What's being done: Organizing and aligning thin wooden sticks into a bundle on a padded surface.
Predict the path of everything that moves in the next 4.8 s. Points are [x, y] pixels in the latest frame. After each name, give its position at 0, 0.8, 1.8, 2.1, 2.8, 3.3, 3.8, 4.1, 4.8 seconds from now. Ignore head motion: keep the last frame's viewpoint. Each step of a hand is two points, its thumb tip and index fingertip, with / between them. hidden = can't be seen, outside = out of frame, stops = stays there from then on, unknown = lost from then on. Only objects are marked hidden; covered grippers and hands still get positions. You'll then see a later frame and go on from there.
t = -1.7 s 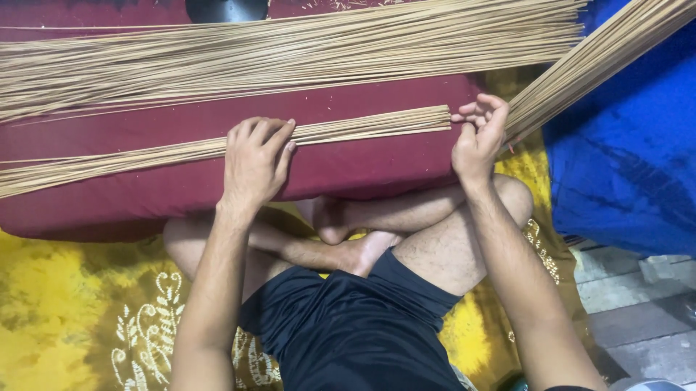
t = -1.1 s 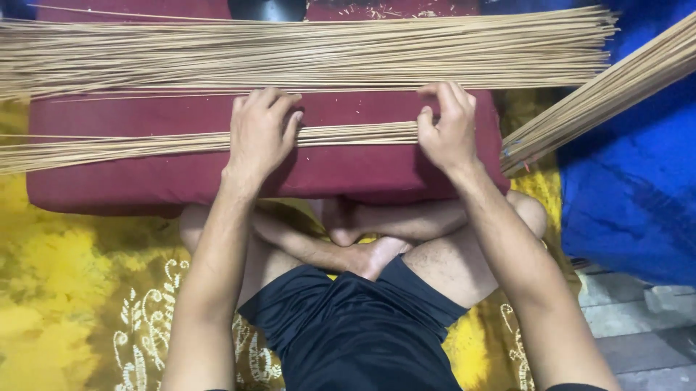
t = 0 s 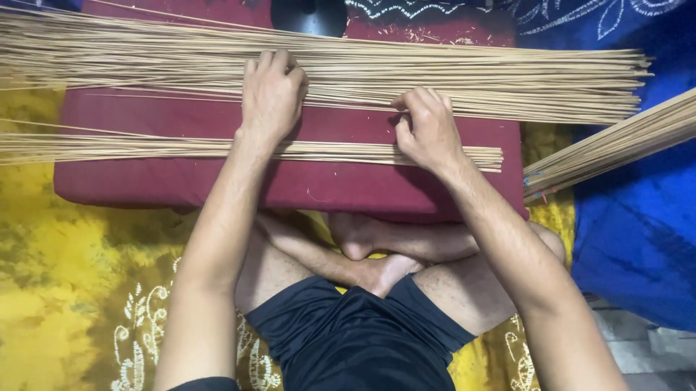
thin wooden stick: [321, 102] [319, 112] [298, 141] [297, 142] [294, 142] [296, 140] hidden hidden hidden
left hand: [300, 81]/[299, 87] [287, 120]/[309, 114] [349, 149]/[359, 142] [387, 151]/[400, 149] [354, 146]/[358, 149] [360, 149]/[361, 153] stops
right hand: [409, 121]/[397, 110] [404, 117]/[404, 112] [457, 150]/[457, 142] [453, 156]/[450, 146] [500, 154]/[502, 146] [506, 158]/[505, 150] [508, 164]/[507, 155] stops

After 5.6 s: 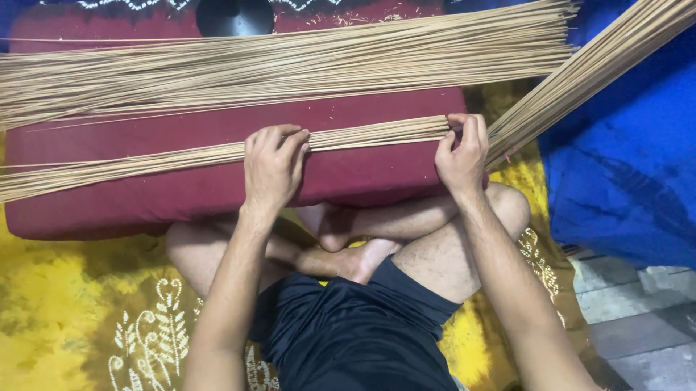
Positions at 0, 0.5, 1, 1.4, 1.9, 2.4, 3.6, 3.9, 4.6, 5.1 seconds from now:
thin wooden stick: hidden hidden hidden hidden [268, 99] [267, 99] [252, 131] [247, 138] [221, 141] [225, 144]
left hand: [306, 144]/[307, 137] [307, 144]/[308, 136] [305, 145]/[304, 133] [261, 121]/[255, 107] [238, 93]/[239, 100] [245, 99]/[241, 102] [269, 131]/[276, 129] [281, 132]/[290, 132] [323, 130]/[326, 132] [301, 133]/[304, 134]
right hand: [453, 135]/[451, 119] [452, 134]/[452, 118] [451, 130]/[450, 117] [353, 112]/[346, 99] [306, 90]/[310, 88] [306, 91]/[312, 96] [349, 117]/[345, 112] [366, 124]/[362, 118] [380, 130]/[377, 124] [443, 118]/[442, 108]

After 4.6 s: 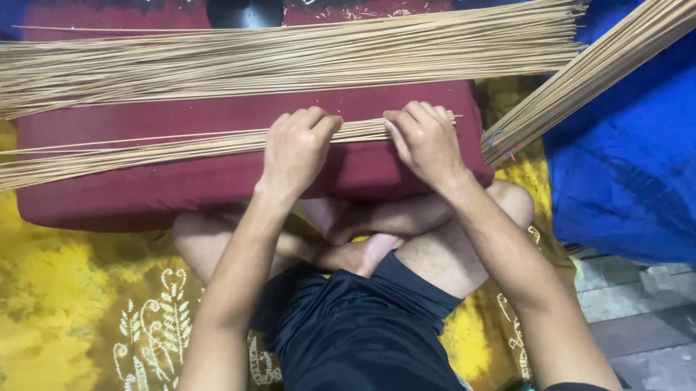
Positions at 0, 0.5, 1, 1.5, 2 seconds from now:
left hand: [333, 124]/[336, 126] [311, 126]/[315, 127] [305, 129]/[308, 131] [302, 131]/[303, 134] [304, 140]/[302, 138]
right hand: [389, 125]/[386, 119] [451, 115]/[451, 104] [456, 116]/[453, 107] [461, 130]/[460, 116] [459, 130]/[454, 122]

